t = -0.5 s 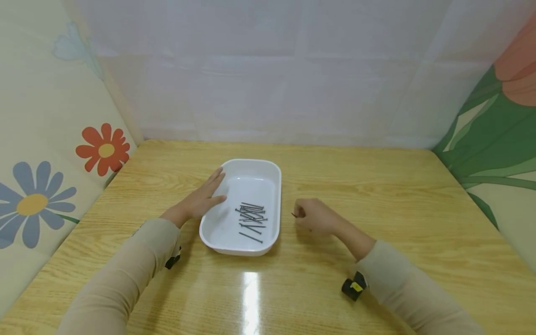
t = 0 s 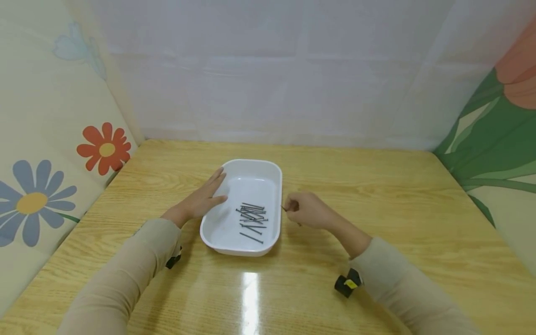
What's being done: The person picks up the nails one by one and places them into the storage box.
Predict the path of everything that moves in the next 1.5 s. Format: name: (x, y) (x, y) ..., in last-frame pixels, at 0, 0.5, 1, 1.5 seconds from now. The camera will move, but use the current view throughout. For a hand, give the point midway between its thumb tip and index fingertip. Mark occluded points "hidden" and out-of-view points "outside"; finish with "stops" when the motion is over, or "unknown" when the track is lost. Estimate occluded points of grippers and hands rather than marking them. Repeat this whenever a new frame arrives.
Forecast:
dark metal nail: (291, 214) (272, 208) (257, 210) (251, 210)
right hand: (291, 215) (272, 206) (257, 210) (252, 209)

